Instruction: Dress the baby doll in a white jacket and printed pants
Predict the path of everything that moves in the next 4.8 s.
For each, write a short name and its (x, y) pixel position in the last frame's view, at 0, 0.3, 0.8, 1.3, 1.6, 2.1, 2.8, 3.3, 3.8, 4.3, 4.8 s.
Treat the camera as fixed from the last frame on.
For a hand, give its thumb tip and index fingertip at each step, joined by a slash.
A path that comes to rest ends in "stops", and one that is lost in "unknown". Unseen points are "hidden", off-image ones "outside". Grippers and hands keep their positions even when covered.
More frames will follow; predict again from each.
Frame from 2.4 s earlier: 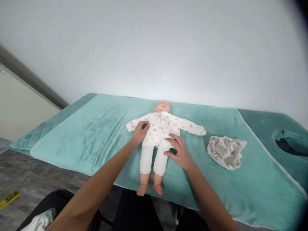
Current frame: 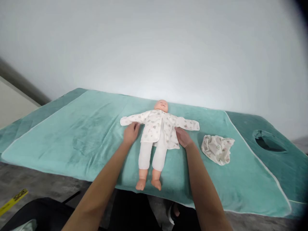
baby doll: (156, 133) (161, 130) (161, 125) stops
white baby jacket: (159, 126) (162, 123) (161, 118) (164, 117) stops
printed baby pants: (218, 149) (218, 149) (218, 149) (216, 147) (218, 150) outside (146, 181) (150, 191) (153, 219) (155, 178) (158, 173)
left hand: (141, 125)/(141, 125) (150, 125)/(149, 120) (151, 121)/(151, 120) (149, 135)/(148, 133) (151, 143)/(150, 138) outside/(176, 178) (157, 155)/(144, 155) (155, 158)/(153, 151) (151, 207)/(159, 196) (164, 163)/(166, 164) (163, 153)/(163, 148)
right hand: (174, 127)/(171, 128) (172, 125)/(171, 120) (175, 122)/(177, 117) (224, 156)/(225, 157) (198, 154)/(196, 156) unknown

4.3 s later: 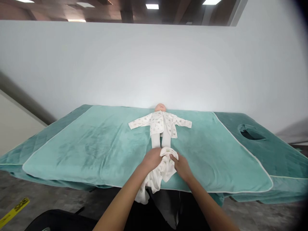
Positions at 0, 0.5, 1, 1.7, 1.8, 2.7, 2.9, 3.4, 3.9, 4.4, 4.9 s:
printed baby pants: (159, 171) (161, 165) (163, 152) (160, 145) (160, 145) (161, 141) (159, 143) (161, 142) (164, 143) (162, 144) (163, 156)
left hand: (166, 156)/(167, 157) (163, 147)/(163, 144) (168, 133)/(166, 130) (155, 125)/(154, 125) (155, 125)/(153, 125) (160, 127)/(162, 124) (157, 122)/(157, 124) (159, 125)/(161, 128) (164, 132)/(164, 131) (160, 128)/(160, 129) (161, 152)/(159, 151)
right hand: (171, 154)/(169, 154) (172, 148)/(170, 147) (174, 133)/(172, 134) (174, 133)/(174, 131) (173, 133)/(174, 132) (167, 123)/(164, 126) (160, 136)/(156, 131) (162, 131)/(159, 130) (164, 127)/(161, 129) (161, 132)/(159, 133) (163, 144)/(161, 142)

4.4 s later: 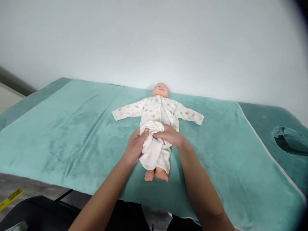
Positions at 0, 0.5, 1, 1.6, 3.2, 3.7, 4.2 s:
printed baby pants: (155, 147) (154, 162) (151, 163) (152, 159) (150, 157) (150, 159) (149, 155)
left hand: (151, 130)/(152, 129) (146, 176)/(146, 165) (147, 174)/(145, 171) (140, 165)/(139, 163) (121, 121)/(118, 117) (146, 139)/(146, 137) (143, 134)/(144, 132)
right hand: (152, 136)/(150, 134) (155, 150)/(153, 146) (156, 151)/(151, 147) (152, 155)/(150, 146) (200, 112)/(199, 115) (162, 134)/(161, 137) (162, 135)/(162, 135)

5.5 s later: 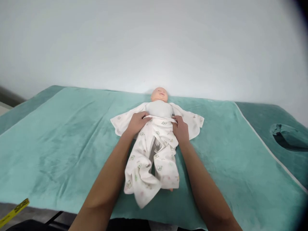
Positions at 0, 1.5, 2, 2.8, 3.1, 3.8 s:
left hand: (150, 118)/(148, 120) (147, 115)/(143, 116) (145, 131)/(146, 127) (146, 120)/(143, 120) (146, 121)/(143, 119) (145, 114)/(143, 116)
right hand: (174, 122)/(172, 118) (168, 116)/(171, 115) (172, 120)/(174, 124) (173, 121)/(173, 116) (173, 120)/(174, 117) (172, 112)/(171, 114)

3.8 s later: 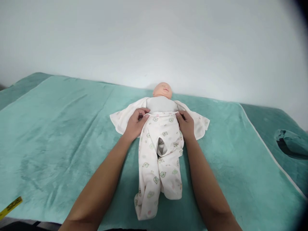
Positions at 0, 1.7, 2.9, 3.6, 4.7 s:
printed baby pants: (159, 155) (155, 151) (155, 152) (154, 146) (156, 226)
right hand: (178, 113)/(175, 115) (173, 119)/(173, 117) (173, 115)/(174, 115) (173, 108)/(175, 107) outside

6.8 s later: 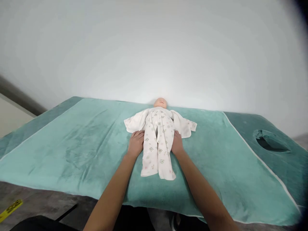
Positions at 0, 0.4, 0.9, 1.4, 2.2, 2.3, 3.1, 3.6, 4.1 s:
white baby jacket: (160, 119) (160, 119) (161, 122) (158, 123) (159, 124) (159, 125) (159, 131) stops
left hand: (145, 138)/(149, 138) (131, 138)/(136, 135) (131, 128)/(129, 127) (129, 126)/(128, 125) (163, 117)/(165, 115) (156, 108)/(156, 106) (155, 108)/(158, 107) (158, 106)/(159, 108) (159, 105)/(160, 107)
right hand: (168, 137)/(167, 136) (183, 143)/(180, 140) (186, 130)/(187, 130) unknown

